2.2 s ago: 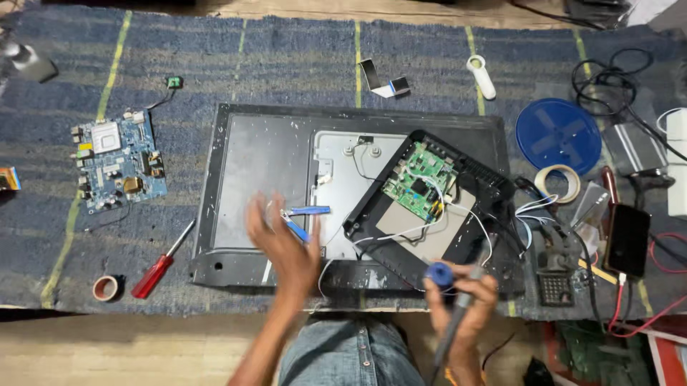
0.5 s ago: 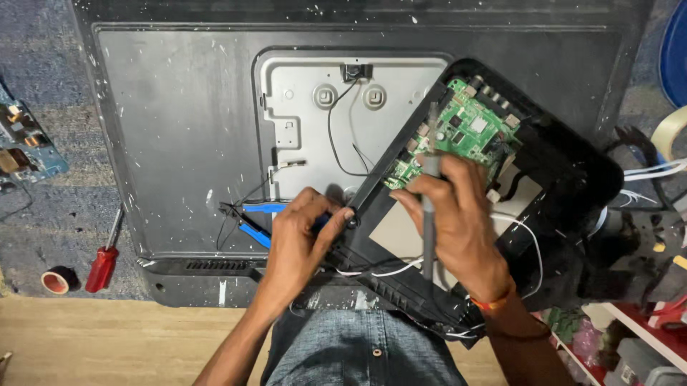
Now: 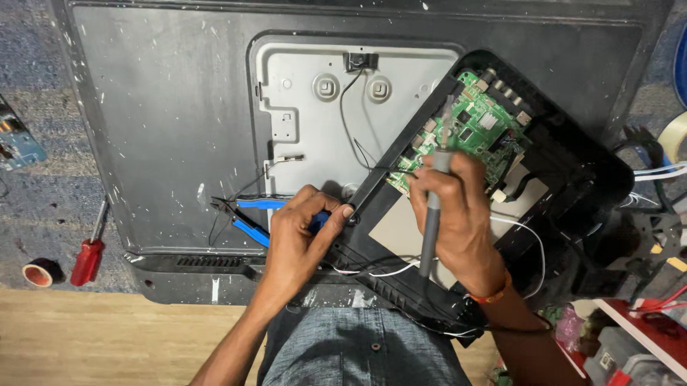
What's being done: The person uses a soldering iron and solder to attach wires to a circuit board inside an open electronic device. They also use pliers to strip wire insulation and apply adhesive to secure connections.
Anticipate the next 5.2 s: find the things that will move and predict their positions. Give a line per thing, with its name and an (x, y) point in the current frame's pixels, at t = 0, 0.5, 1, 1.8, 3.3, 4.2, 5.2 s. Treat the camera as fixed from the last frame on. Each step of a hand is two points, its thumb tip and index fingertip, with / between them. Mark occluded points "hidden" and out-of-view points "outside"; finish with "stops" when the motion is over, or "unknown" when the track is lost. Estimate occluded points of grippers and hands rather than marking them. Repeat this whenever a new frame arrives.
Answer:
grey soldering iron: (434, 198) (457, 184) (458, 180) (500, 241) (435, 324) (438, 273) (428, 286)
blue solder spool: (320, 220) (318, 226) (317, 217) (322, 255) (375, 270) (355, 256) hidden
thin black wire: (350, 142) (428, 94) (433, 99) (353, 162) stops
left hand: (348, 212)/(339, 213) (346, 217)/(338, 220) (347, 209)/(336, 214) (339, 270)/(338, 232) (388, 287)/(377, 255) (374, 236)/(364, 230) (386, 221)/(384, 206)
right hand: (408, 183)/(421, 176) (430, 160)/(451, 161) (425, 165)/(454, 156) (459, 213)/(481, 204) (391, 302)/(422, 305) (408, 249)/(423, 244) (412, 261)/(430, 253)

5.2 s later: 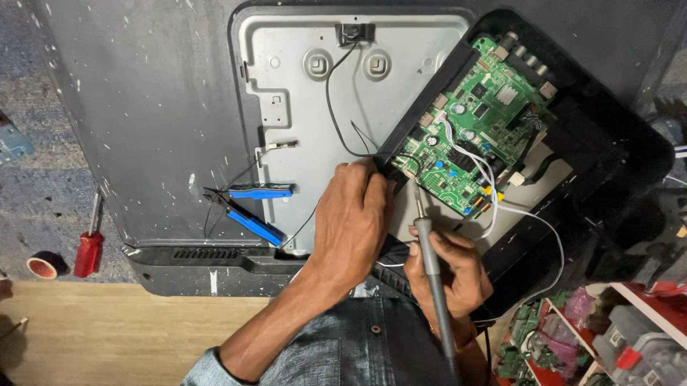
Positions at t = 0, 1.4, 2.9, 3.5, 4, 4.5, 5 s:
grey soldering iron: (432, 268) (441, 297) (401, 257) (407, 252) stops
blue solder spool: hidden (355, 254) (427, 107) (428, 119) stops
left hand: (385, 200)/(382, 184) (391, 274)/(383, 256) (434, 137)/(492, 120) (426, 132)/(478, 111) (426, 135)/(476, 115) (426, 135)/(467, 118) (428, 135)/(469, 116)
right hand: (414, 241)/(433, 233) (409, 265)/(430, 267) (390, 227)/(413, 228) (399, 223)/(419, 225) stops

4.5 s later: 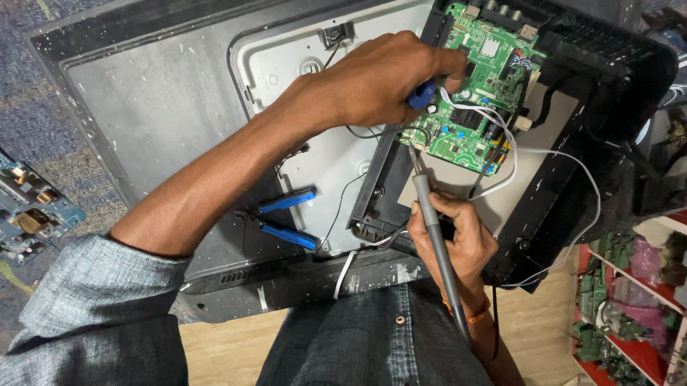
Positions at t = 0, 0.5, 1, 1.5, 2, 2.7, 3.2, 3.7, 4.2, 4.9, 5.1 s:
grey soldering iron: (433, 228) (433, 229) (437, 230) (457, 238) (450, 238) (456, 241) (464, 244) (493, 256) (624, 269) outside outside
blue solder spool: (422, 94) (423, 96) (422, 88) (298, 14) (248, 171) (233, 155) (244, 139) (232, 144) stops
left hand: (422, 112)/(456, 84) (424, 111)/(457, 81) (430, 109)/(471, 76) (332, 28)/(324, 23) (275, 161)/(266, 135) (248, 140)/(237, 123) (255, 134)/(241, 116) (230, 155)/(199, 133) (301, 227)/(288, 208) (271, 236)/(259, 225) (308, 248)/(297, 237)
right hand: (416, 205)/(435, 197) (416, 205)/(436, 198) (420, 205)/(440, 201) (436, 218)/(461, 213) (429, 216)/(451, 209) (435, 218)/(458, 214) (446, 225)/(472, 220) (482, 241)/(508, 240) (638, 271)/(656, 274) outside outside

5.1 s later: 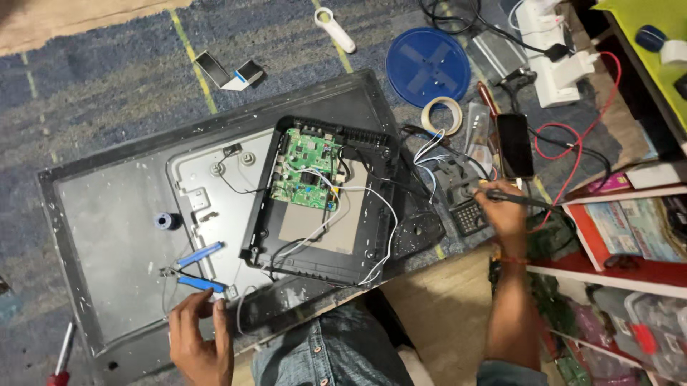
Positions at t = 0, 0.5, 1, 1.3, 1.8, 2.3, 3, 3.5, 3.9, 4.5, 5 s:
grey soldering iron: (509, 198) (494, 200) (502, 200) stops
blue-grip tweezers: hidden hidden hidden hidden hidden hidden (430, 103) (320, 244) (325, 239) (319, 241) (311, 248)
left hand: (220, 303)/(210, 292) (259, 309)/(250, 298) (289, 284)/(277, 278) (268, 293)/(260, 288) (286, 301)/(278, 293) (286, 302)/(280, 294) (246, 217)/(230, 206) (274, 214)/(270, 212) (277, 225)/(274, 225) stops
right hand: (469, 177)/(476, 173) (458, 195)/(479, 191) (391, 217)/(399, 215) (425, 162)/(428, 159) (403, 103)/(409, 97) (402, 137)/(405, 125) (437, 80)/(437, 77) (319, 230)/(323, 211) (305, 258)/(310, 221) (303, 235)/(305, 218) (303, 237)/(301, 223)

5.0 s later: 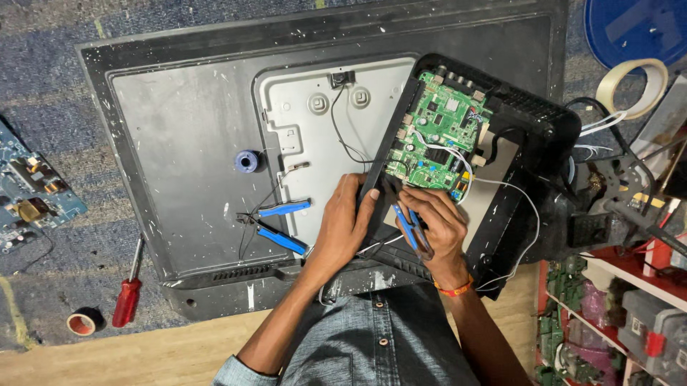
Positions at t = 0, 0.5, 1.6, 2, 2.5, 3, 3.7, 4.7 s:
blue-grip tweezers: (409, 225) (406, 223) (406, 219) (409, 218) (405, 218) (406, 218) (400, 214) (411, 211)

